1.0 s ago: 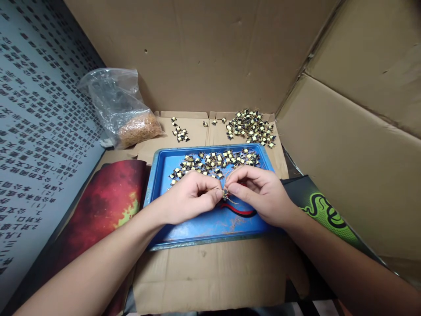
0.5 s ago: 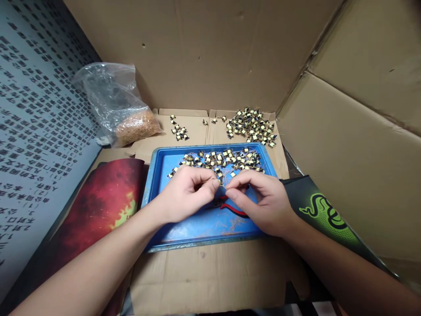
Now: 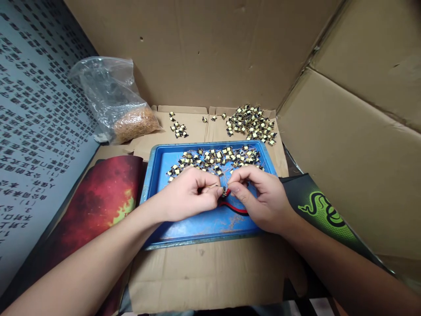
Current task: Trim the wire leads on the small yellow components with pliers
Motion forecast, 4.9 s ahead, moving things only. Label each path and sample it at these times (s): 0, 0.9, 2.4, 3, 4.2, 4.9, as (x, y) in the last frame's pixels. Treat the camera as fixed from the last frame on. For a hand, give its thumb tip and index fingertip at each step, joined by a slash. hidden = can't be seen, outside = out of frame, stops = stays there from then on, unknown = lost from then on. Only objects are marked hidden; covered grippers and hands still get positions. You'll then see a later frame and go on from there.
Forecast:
small yellow and black component with wire leads: (224, 193) (223, 192) (226, 175) (224, 170) hidden (228, 174)
left hand: (219, 196)/(202, 201) (220, 197)/(201, 201) (233, 183)/(228, 198) (226, 180)/(222, 173) (221, 181)/(237, 178) (228, 178)/(225, 157)
right hand: (229, 185)/(231, 189) (229, 182)/(223, 183) (233, 173)/(228, 173) (244, 174)/(231, 161) (238, 165)/(221, 161) (231, 176)/(229, 171)

